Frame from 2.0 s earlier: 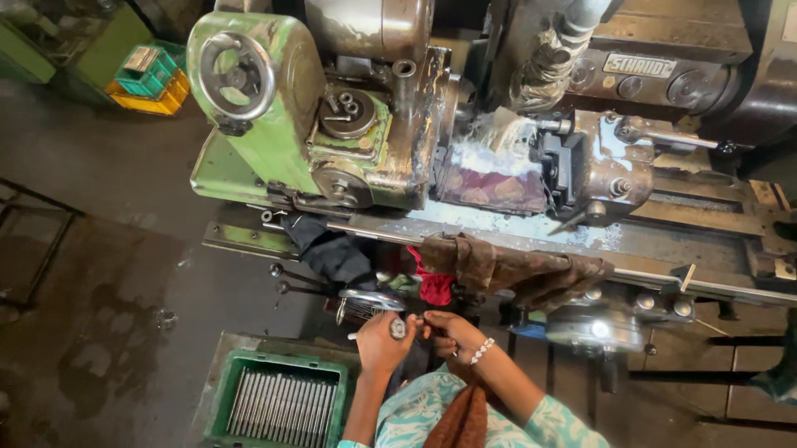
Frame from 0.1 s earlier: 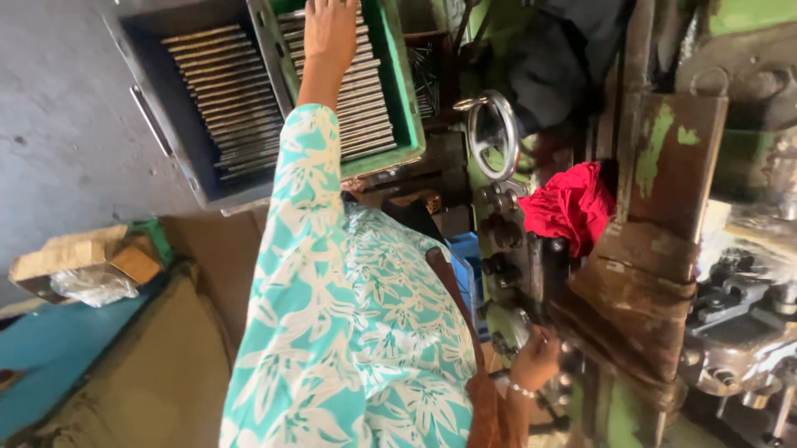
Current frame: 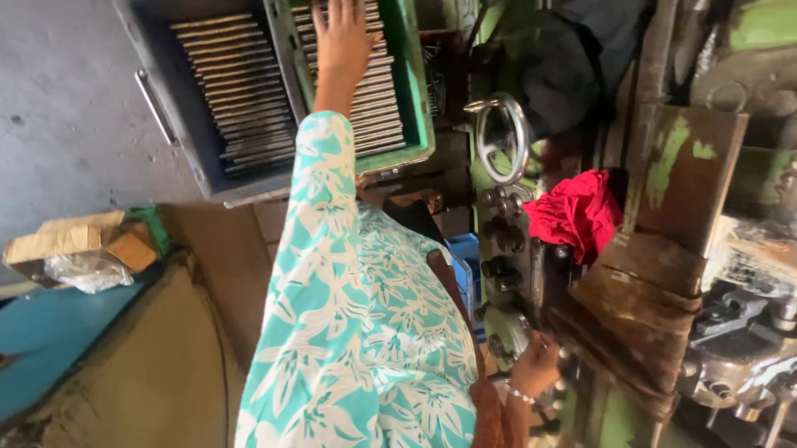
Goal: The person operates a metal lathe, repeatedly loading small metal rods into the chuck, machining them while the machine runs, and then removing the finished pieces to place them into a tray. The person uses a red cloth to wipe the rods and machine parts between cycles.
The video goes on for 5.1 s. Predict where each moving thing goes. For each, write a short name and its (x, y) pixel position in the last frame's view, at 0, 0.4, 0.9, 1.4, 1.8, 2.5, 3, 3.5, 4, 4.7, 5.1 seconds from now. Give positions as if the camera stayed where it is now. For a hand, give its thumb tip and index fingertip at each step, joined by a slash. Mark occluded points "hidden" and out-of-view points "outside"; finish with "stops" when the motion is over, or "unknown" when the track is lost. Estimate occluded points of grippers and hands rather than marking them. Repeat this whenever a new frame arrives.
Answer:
steel rod: hidden hidden hidden (269, 142) (267, 142) (540, 248) (534, 293) (536, 291) (547, 271) (670, 356) (680, 362)
metal lathe dog clamp: (527, 326) (522, 307) (531, 296) (509, 290) (499, 288) (573, 240) (557, 293) (536, 309) (588, 292) (701, 373) (730, 373)
right hand: (536, 333)/(538, 336) (530, 308)/(534, 307) (539, 299)/(543, 298) (522, 293)/(526, 292) (513, 293)/(517, 292) (591, 265)/(588, 261) (561, 319)/(558, 311) (543, 302)/(523, 316) (594, 326)/(606, 329) (676, 399)/(702, 412) (709, 399)/(732, 413)

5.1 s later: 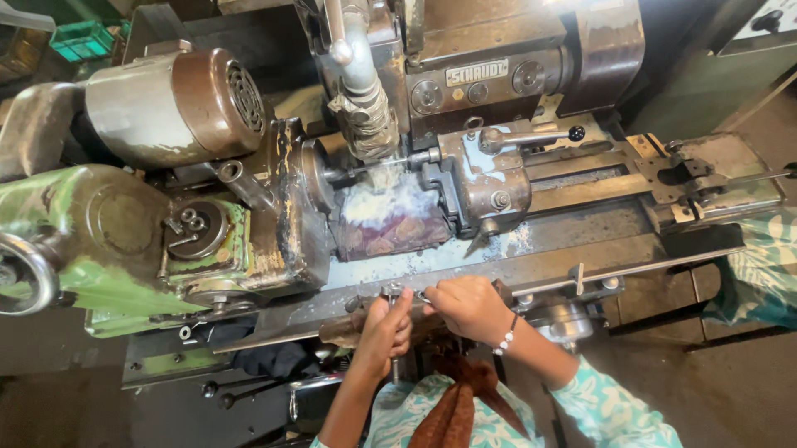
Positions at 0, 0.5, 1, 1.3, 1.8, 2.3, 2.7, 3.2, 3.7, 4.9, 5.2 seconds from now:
steel rod: (380, 165) (380, 165) (380, 165) (380, 165) (380, 165) (396, 183) (391, 183) (387, 175) (383, 172) (374, 207) (270, 290)
steel rod: (395, 336) (395, 323) (409, 267) (418, 226) (401, 192) (396, 191) (388, 176) (384, 168) stops
metal lathe dog clamp: (398, 294) (401, 284) (409, 250) (419, 208) (366, 181) (364, 174) (365, 177) (358, 173) stops
metal lathe dog clamp: hidden (350, 168) (350, 168) (350, 168) (350, 168) (356, 180) (360, 189) (352, 184) (352, 183) (343, 190) (270, 285)
left hand: (407, 293)/(403, 308) (424, 288)/(426, 298) (447, 254)/(439, 271) (454, 215)/(449, 226) (390, 164)/(392, 164) (377, 153)/(377, 153) (369, 174)/(376, 177) (360, 169)/(365, 171) (361, 168)/(362, 169) (359, 183)/(359, 188) (298, 290)/(277, 290)
right hand: (424, 309)/(431, 294) (443, 293)/(441, 285) (447, 254)/(472, 249) (470, 210)/(483, 225) (540, 148)/(564, 124) (573, 144)/(578, 149) (573, 130)/(579, 136) (575, 131)/(582, 138) (570, 129)/(578, 131) (530, 315)/(526, 298) (512, 317)/(510, 310)

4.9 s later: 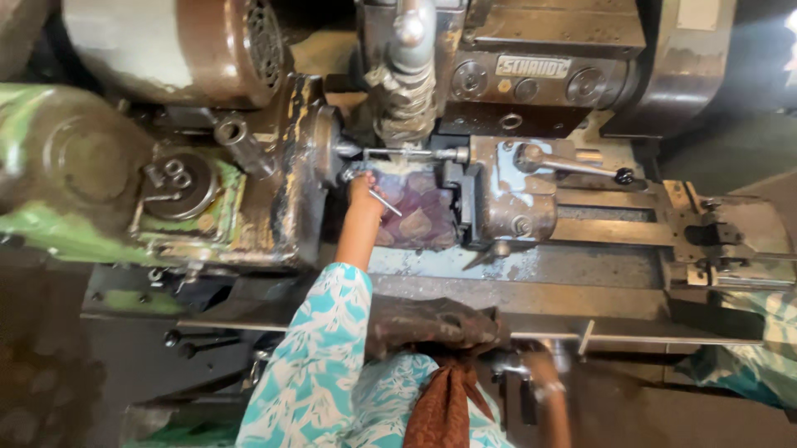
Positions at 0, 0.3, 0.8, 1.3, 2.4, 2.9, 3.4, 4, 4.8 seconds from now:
steel rod: (380, 199) (238, 289) outside outside outside hidden hidden hidden hidden
metal lathe dog clamp: (350, 175) (244, 283) (224, 440) outside outside outside outside outside outside
left hand: (368, 164)/(367, 170) (278, 280)/(256, 273) (295, 384)/(276, 387) outside outside outside outside outside outside
right hand: (513, 343)/(513, 323) (493, 337)/(492, 328) (357, 360)/(355, 365) (305, 408)/(311, 424) (404, 382)/(407, 375) (392, 392)/(394, 385) (377, 380)/(379, 373) (350, 412)/(353, 404) outside

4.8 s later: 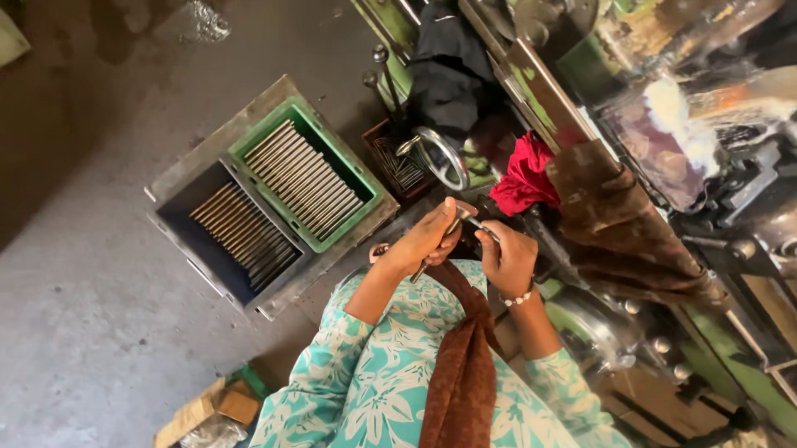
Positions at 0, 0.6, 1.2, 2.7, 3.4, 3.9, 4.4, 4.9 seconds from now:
steel rod: (433, 250) (483, 253) (488, 214) (647, 201) (665, 201) (687, 177) (675, 144) (716, 119)
metal lathe dog clamp: (467, 217) (495, 251) (518, 208) (728, 166) (734, 178) (724, 165) (691, 97) (691, 94)
left hand: (450, 200)/(462, 225) (504, 264)/(506, 232) (515, 188)/(508, 210) (692, 185)/(684, 187) (733, 182)/(703, 197) (737, 174)/(702, 189) (714, 116)/(709, 112) (745, 78)/(741, 77)
right hand: (479, 230)/(485, 225) (506, 256)/(489, 266) (542, 255)/(533, 253) outside (762, 209)/(763, 214) (757, 206)/(753, 216) outside outside

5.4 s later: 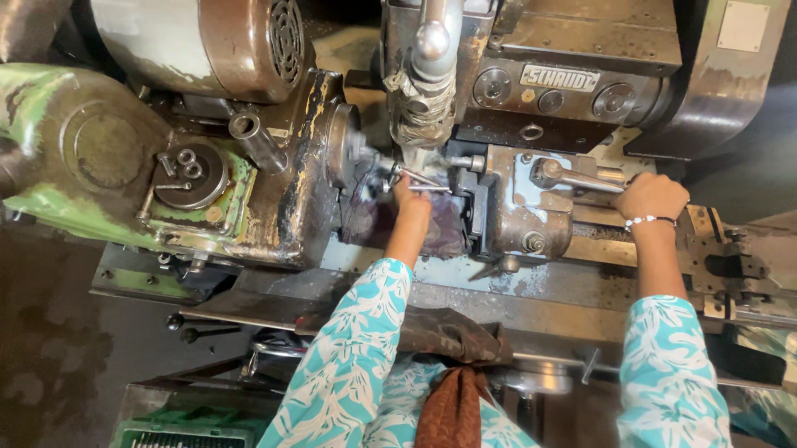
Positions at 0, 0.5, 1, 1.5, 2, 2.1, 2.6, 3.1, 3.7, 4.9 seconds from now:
steel rod: (426, 188) (422, 178) (416, 181) (418, 179) (413, 165) (410, 164) (410, 163) (399, 189) (213, 327) outside
steel rod: (420, 177) (420, 172) (416, 175) (419, 172) (412, 160) (413, 159) (413, 157) (407, 155) stops
metal lathe dog clamp: (384, 187) (379, 187) (376, 187) (377, 186) (373, 178) (371, 178) (368, 177) (367, 174) (222, 325) (265, 432)
metal lathe dog clamp: (395, 168) (389, 164) (388, 164) (390, 164) (381, 155) (380, 155) (379, 154) (375, 154) (375, 154) hidden
left hand: (399, 161)/(404, 161) (392, 159)/(397, 158) (390, 157)/(394, 158) (392, 158)/(395, 161) (384, 147)/(388, 147) (385, 148)/(389, 148) (384, 147)/(388, 147) (373, 152)/(385, 154) (236, 304)/(240, 292) (276, 417)/(265, 439)
right hand: (620, 193)/(638, 192) (622, 191)/(637, 192) (620, 194)/(637, 193) (617, 194)/(638, 193) (615, 195)/(635, 194) (618, 193)/(635, 194) (618, 212)/(634, 219) (713, 416)/(700, 403) (487, 350)/(493, 349) (301, 395)/(295, 409)

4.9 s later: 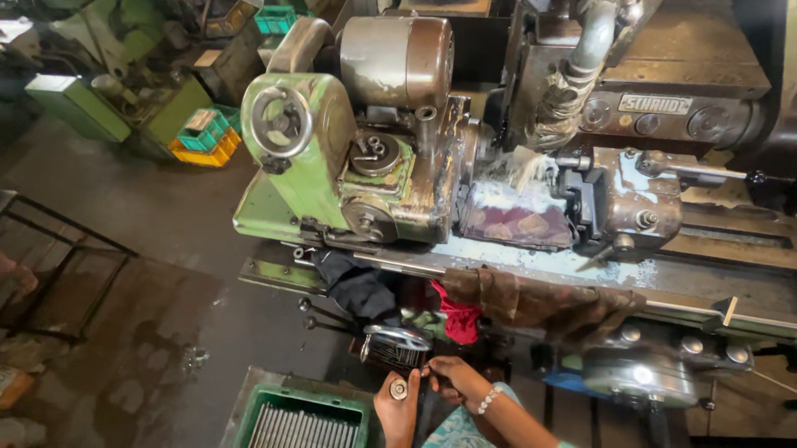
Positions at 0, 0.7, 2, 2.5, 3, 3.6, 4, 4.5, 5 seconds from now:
steel rod: (398, 392) (375, 413) outside hidden hidden hidden hidden hidden hidden
steel rod: hidden hidden hidden hidden outside outside outside (438, 386) (470, 404)
metal lathe dog clamp: (402, 388) (377, 406) (533, 372) (531, 370) (537, 379) (545, 383) (493, 378) (446, 356) (481, 369)
left hand: (414, 372)/(404, 392) (381, 386)/(387, 393) (359, 444)/(359, 428) outside outside outside outside (431, 368)/(442, 356) (461, 362)/(485, 368)
right hand: (434, 360)/(428, 372) (390, 380)/(411, 393) (536, 374)/(539, 369) (534, 367)/(535, 361) (542, 378)/(544, 373) (548, 378)/(550, 374) (499, 376)/(498, 371) (462, 353)/(464, 348) (496, 383)/(498, 373)

